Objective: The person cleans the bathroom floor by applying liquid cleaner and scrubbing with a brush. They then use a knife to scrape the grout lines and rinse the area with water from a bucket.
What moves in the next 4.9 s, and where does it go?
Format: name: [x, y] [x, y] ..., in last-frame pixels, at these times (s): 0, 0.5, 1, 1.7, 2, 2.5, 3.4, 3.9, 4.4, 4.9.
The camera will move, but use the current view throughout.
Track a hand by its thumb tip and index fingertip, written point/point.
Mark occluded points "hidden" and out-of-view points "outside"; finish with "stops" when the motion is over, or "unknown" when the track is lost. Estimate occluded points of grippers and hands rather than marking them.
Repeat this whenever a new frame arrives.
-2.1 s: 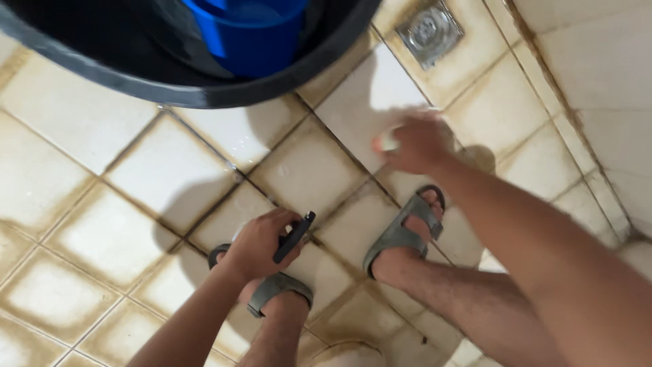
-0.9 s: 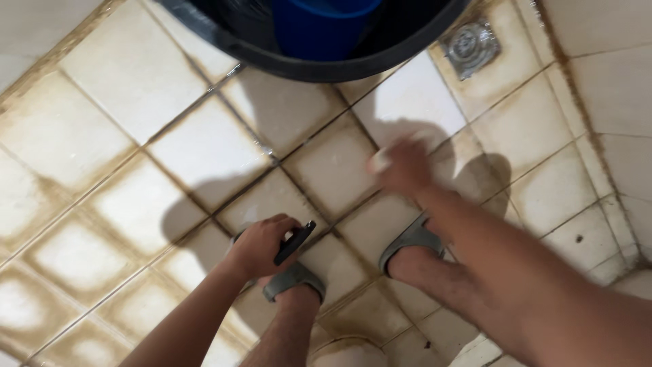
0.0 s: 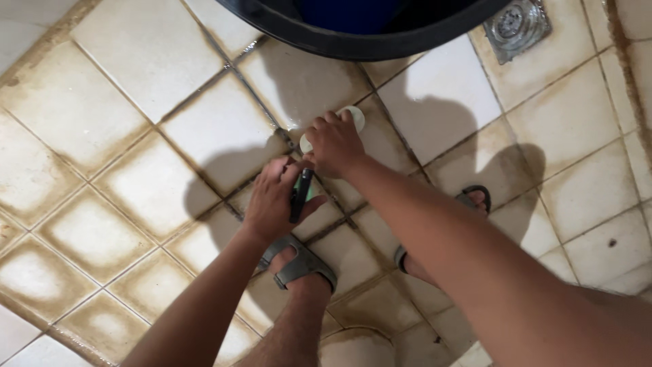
white scrub brush with orange bristles: [332, 128] [364, 124] [357, 124] [357, 124] [357, 124] [357, 124] [357, 124] [357, 124] [356, 128] [382, 186]
green spray bottle with black trigger: [303, 194] [302, 191] [297, 189] [297, 189] [297, 189] [297, 189] [297, 189] [300, 186] [303, 183] [320, 189]
left hand: [323, 201]/[305, 164] [317, 212]/[300, 168] [286, 231]/[285, 182] outside outside outside outside [391, 260]/[378, 235] [312, 196]/[273, 180] [316, 200]/[306, 200]
right hand: [309, 159]/[316, 146] [337, 153]/[344, 125] [336, 191]/[341, 155] outside outside outside outside [405, 198]/[415, 179] [359, 148]/[348, 122] [376, 199]/[371, 184]

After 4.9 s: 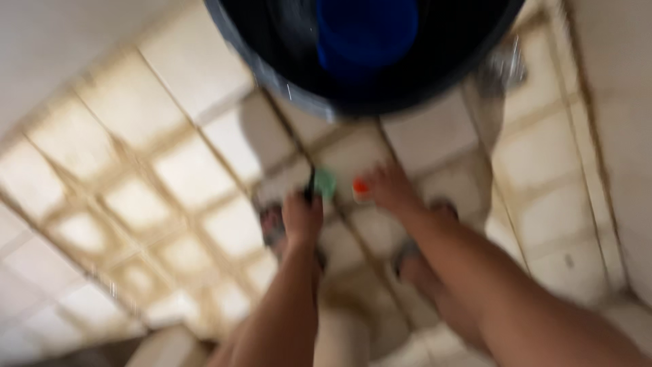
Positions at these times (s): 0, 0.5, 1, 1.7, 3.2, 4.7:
white scrub brush with orange bristles: [375, 188] [389, 190] [456, 258] [384, 247] [447, 239] [319, 146]
green spray bottle with black trigger: [320, 185] [335, 189] [416, 261] [359, 279] [444, 330] [389, 235]
left hand: [315, 193]/[307, 193] [336, 219]/[324, 212] [445, 292]/[417, 258] [366, 294]/[349, 282] [440, 334]/[409, 318] [377, 228]/[373, 224]
right hand: [368, 198]/[365, 185] [404, 203]/[398, 190] [504, 299]/[479, 225] [390, 286]/[397, 256] [456, 259]/[451, 237] [333, 167]/[319, 160]

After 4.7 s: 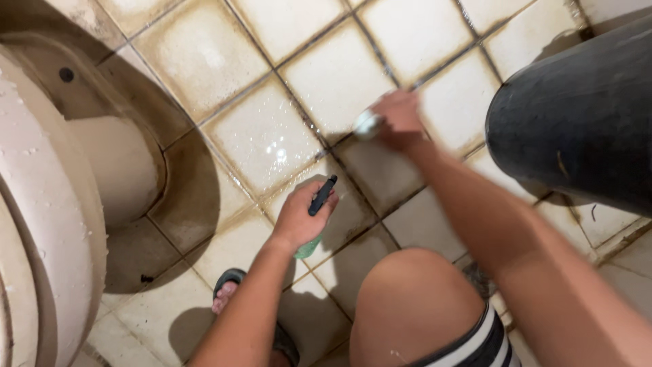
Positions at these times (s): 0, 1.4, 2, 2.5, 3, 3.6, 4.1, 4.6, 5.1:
white scrub brush with orange bristles: [382, 117] [374, 186] [424, 171] [441, 165] [409, 181] [392, 195] [404, 183] [464, 217] [464, 217]
green spray bottle with black trigger: [315, 216] [341, 218] [344, 228] [346, 229] [354, 226] [360, 216] [343, 201] [339, 193] [555, 116]
blue plastic water dipper: outside outside outside outside outside outside outside outside [566, 128]
left hand: [334, 197]/[330, 191] [355, 218]/[360, 197] [355, 231]/[359, 210] [352, 233]/[358, 211] [359, 234]/[364, 211] [365, 230]/[369, 204] [353, 204]/[346, 178] [354, 191]/[337, 162] [595, 114]/[589, 66]
right hand: [366, 135]/[372, 118] [383, 194]/[379, 193] [421, 182]/[418, 184] [427, 175]/[420, 176] [397, 193]/[398, 196] [375, 215]/[372, 207] [409, 191]/[406, 173] [564, 240]/[568, 229] [603, 125]/[626, 106]

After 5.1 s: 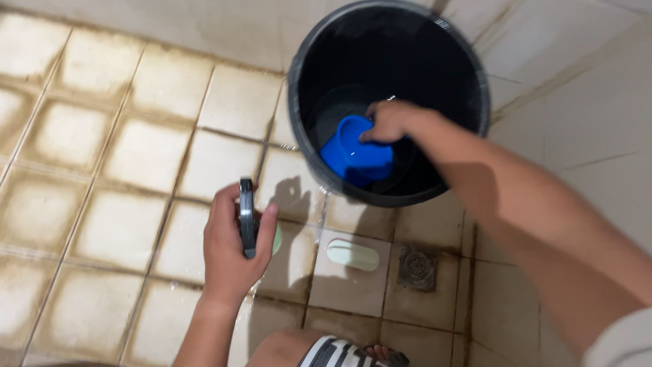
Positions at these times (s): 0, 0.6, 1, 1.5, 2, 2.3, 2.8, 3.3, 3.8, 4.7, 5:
green spray bottle with black trigger: [257, 226] [289, 222] [210, 283] [164, 350] outside outside outside outside [198, 343] [174, 338] [169, 342]
blue plastic water dipper: [357, 150] [363, 122] [346, 136] [347, 109] [182, 277] [150, 325] [163, 309] [202, 276] [187, 234] [151, 227] [142, 236]
left hand: [275, 208]/[252, 188] [308, 196]/[283, 172] [223, 251]/[196, 241] [178, 315]/[149, 305] outside/[153, 361] outside outside [227, 350]/[192, 340] [220, 328]/[174, 330] [189, 336]/[140, 340] [197, 343]/[133, 348]
right hand: [362, 141]/[371, 115] [371, 109]/[371, 104] [368, 142]/[372, 120] [373, 113]/[371, 104] [211, 282]/[207, 277] [176, 328]/[178, 329] [196, 324]/[196, 333] [223, 295]/[235, 308] [227, 248]/[229, 245] [192, 225]/[189, 206] [145, 300]/[130, 291]

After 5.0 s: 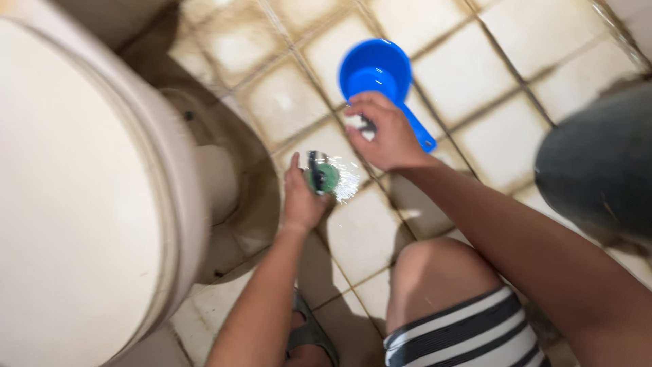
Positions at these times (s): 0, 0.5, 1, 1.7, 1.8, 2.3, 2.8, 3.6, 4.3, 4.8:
kitchen knife with black handle: hidden outside outside outside outside outside outside outside outside [442, 206]
left hand: [329, 194]/[293, 154] [182, 150]/[166, 141] [11, 203]/outside [302, 20]/outside [417, 12]/outside outside unknown
right hand: [350, 129]/[348, 112] [189, 121]/[160, 68] outside outside outside outside outside outside [623, 359]/outside [423, 222]/[413, 240]

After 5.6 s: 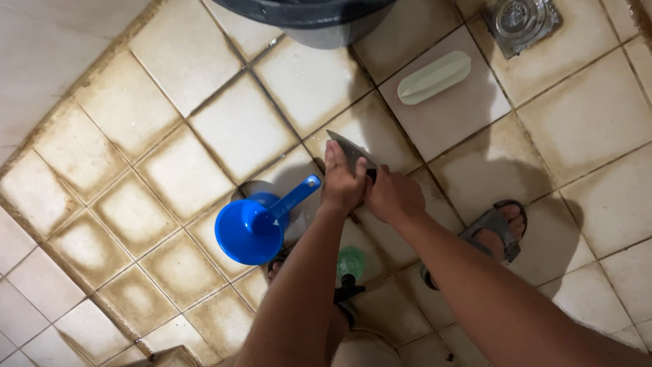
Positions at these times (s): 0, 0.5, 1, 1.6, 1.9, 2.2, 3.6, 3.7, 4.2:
kitchen knife with black handle: [357, 159] [357, 160] [354, 162] [343, 162] [354, 160] [349, 161] [354, 156] [360, 150] [360, 150]
left hand: [363, 163]/[332, 142] [352, 152]/[326, 133] [350, 154]/[325, 132] [338, 156]/[318, 134] [349, 155]/[331, 131] [342, 153]/[325, 132] [347, 149]/[330, 130] [353, 143]/[336, 124] [353, 141]/[336, 122]
right hand: [366, 181]/[382, 184] [364, 184]/[379, 185] [359, 188]/[377, 191] [347, 192]/[366, 192] [356, 191]/[374, 193] [351, 188]/[368, 190] [359, 182]/[377, 187] [364, 180]/[382, 184] [365, 175]/[383, 178]

